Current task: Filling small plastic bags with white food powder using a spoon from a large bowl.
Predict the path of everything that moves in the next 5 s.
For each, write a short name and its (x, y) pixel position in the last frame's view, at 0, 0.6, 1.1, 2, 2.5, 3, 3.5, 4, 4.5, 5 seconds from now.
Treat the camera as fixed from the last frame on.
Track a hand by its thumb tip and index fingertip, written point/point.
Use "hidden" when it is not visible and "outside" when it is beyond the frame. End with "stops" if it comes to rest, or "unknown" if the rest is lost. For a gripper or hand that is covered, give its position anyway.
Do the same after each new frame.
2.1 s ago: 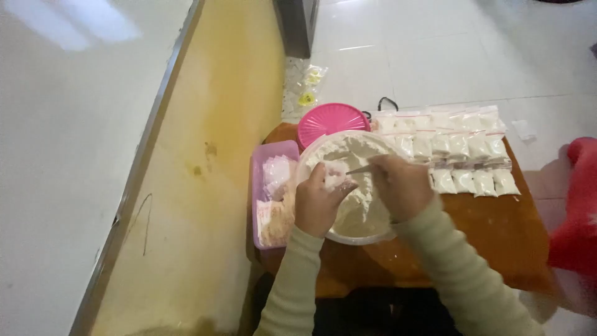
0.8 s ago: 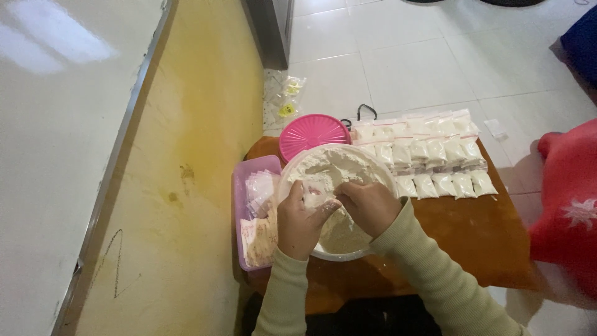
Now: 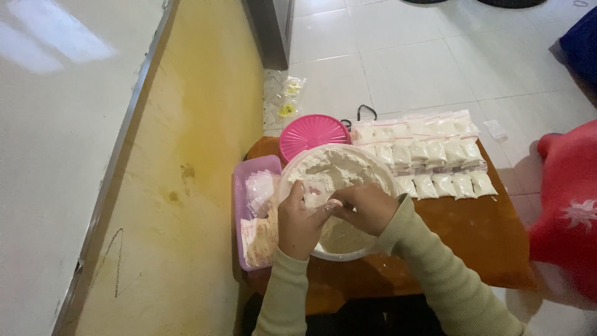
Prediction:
metal spoon: hidden hidden (334, 194) (337, 193) (352, 185) (388, 174) (345, 216) (375, 185) (327, 193) (326, 197)
small clear zip bag: (316, 190) (316, 191) (314, 190) (308, 191) (311, 195) (324, 195) (320, 196) (311, 194) (296, 195) (294, 195)
left hand: (342, 200)/(317, 202) (343, 200)/(314, 203) (340, 200)/(312, 203) (326, 192)/(311, 198) (335, 198)/(311, 199) (344, 209)/(315, 185) (346, 210)/(321, 190) (329, 202)/(313, 194) (326, 197)/(303, 197) (328, 197)/(303, 198)
right hand: (334, 207)/(336, 211) (336, 200)/(337, 205) (343, 195)/(340, 191) (345, 187)/(347, 184) (367, 173)/(367, 172) (421, 161)/(423, 153) (361, 220)/(363, 219) (395, 183)/(399, 181) (335, 188)/(333, 186) (334, 195)/(332, 193)

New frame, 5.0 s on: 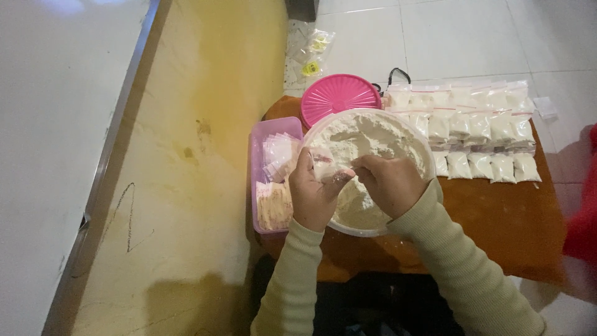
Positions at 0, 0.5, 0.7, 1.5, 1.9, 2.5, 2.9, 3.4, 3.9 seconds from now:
metal spoon: (353, 169) (360, 170) (373, 168) (433, 158) (392, 183) (434, 158) (363, 160) (355, 162) (356, 160)
small clear zip bag: (323, 164) (325, 165) (327, 166) (355, 168) (351, 165) (341, 160) (321, 165) (309, 164) (308, 165)
left hand: (362, 170)/(332, 168) (356, 167)/(327, 169) (357, 166)/(331, 167) (375, 183)/(346, 171) (377, 182)/(348, 164) (360, 167)/(345, 156) (353, 165)/(328, 162) (339, 165)/(323, 164) (335, 163)/(319, 162)
right hand: (363, 168)/(359, 165) (371, 165)/(368, 163) (395, 162)/(393, 156) (480, 153)/(485, 139) (414, 188)/(422, 185) (492, 158)/(509, 158) (379, 150)/(377, 147) (369, 155)/(371, 152) (375, 157)/(374, 154)

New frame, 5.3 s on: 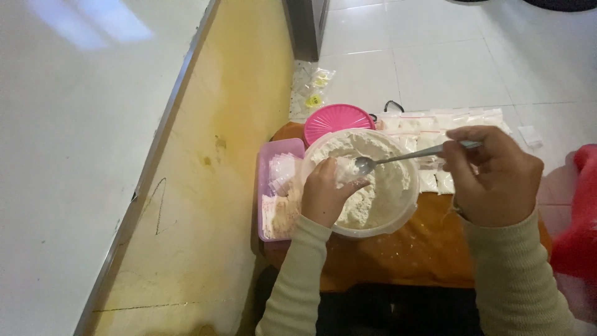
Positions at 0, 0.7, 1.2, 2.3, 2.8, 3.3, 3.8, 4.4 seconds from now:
metal spoon: (409, 155) (385, 170) (359, 170) (353, 168) (359, 166) (416, 151) (388, 172) (406, 160)
small clear zip bag: (346, 172) (341, 171) (320, 168) (317, 165) (320, 169) (344, 173) (347, 176) (340, 170)
left hand: (367, 182)/(341, 162) (359, 175)/(342, 164) (343, 163)/(326, 170) (351, 162)/(329, 167) (350, 167)/(329, 169) (365, 184)/(339, 178) (369, 189)/(343, 183) (361, 176)/(340, 182)
right hand: (450, 144)/(457, 136) (416, 183)/(416, 186) (373, 159)/(371, 162) (364, 163)/(366, 162) (372, 159)/(372, 157) (460, 142)/(464, 134) (418, 164)/(419, 162) (445, 167)/(452, 174)

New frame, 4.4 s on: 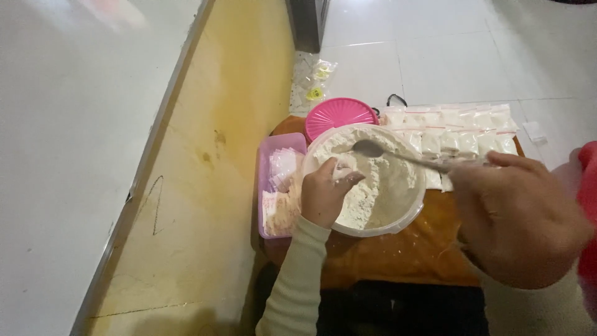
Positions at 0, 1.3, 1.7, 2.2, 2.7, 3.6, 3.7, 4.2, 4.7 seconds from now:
metal spoon: (415, 161) (359, 167) (361, 164) (366, 166) (426, 154) (374, 182) (381, 180) (379, 167) (362, 169)
small clear zip bag: (343, 169) (326, 169) (327, 169) (330, 171) (349, 174) (348, 178) (349, 176) (332, 166) (324, 166)
left hand: (365, 175)/(343, 181) (355, 168)/(331, 174) (355, 171)/(332, 175) (356, 174)/(331, 175) (371, 186)/(345, 183) (373, 190)/(348, 177) (372, 184)/(346, 175) (355, 171)/(332, 169) (353, 166)/(328, 171)
right hand: (456, 169)/(464, 176) (373, 165)/(375, 165) (374, 163)/(375, 162) (380, 159)/(382, 161) (471, 148)/(477, 139) (393, 190)/(389, 188) (408, 198)/(400, 193) (393, 153)/(390, 155) (377, 160)/(376, 161)

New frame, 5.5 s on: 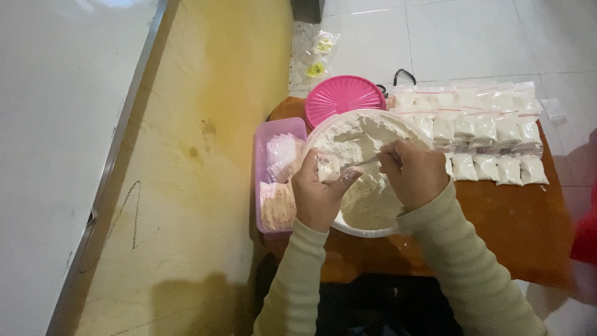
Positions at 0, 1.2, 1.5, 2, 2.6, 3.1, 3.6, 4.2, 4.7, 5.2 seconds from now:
metal spoon: (369, 161) (375, 159) (426, 146) (438, 164) (382, 197) (424, 163) (368, 166) (367, 160) (370, 157) (373, 159)
small clear zip bag: (328, 166) (334, 166) (347, 169) (361, 172) (356, 179) (337, 166) (325, 167) stops
left hand: (361, 168)/(336, 169) (366, 170)/(336, 169) (372, 176)/(342, 176) (385, 192)/(352, 182) (390, 189)/(355, 178) (362, 171)/(338, 167) (358, 165)/(334, 169) (365, 166)/(336, 171) stops
right hand: (387, 155)/(387, 156) (396, 152)/(400, 149) (463, 137)/(466, 133) (484, 149)/(494, 141) (404, 210)/(395, 202) (467, 153)/(466, 145) (379, 162)/(384, 158) (382, 157)/(387, 158) (385, 156)/(387, 156) (390, 155)/(394, 155)

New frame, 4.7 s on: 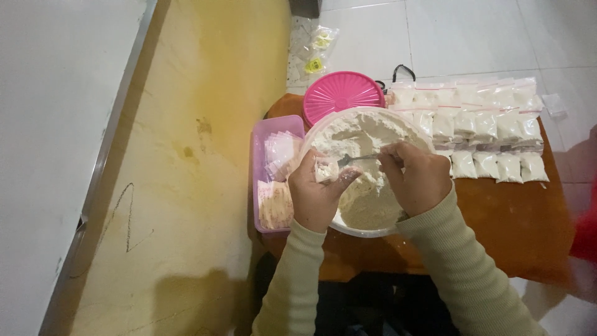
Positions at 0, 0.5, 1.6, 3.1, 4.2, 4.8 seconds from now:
metal spoon: (368, 157) (372, 159) (417, 176) (369, 192) (369, 192) hidden
small clear zip bag: (326, 169) (327, 169) (359, 178) (335, 166) (355, 176) (358, 173)
left hand: (365, 167)/(335, 169) (363, 169)/(334, 171) (382, 199)/(353, 185) (353, 168)/(333, 161) (363, 187)/(351, 168) (346, 172)/(351, 174)
right hand: (383, 155)/(386, 156) (389, 155)/(393, 154) (458, 166)/(459, 156) (371, 171)/(367, 158) (383, 170)/(383, 169) (377, 171)/(375, 167)

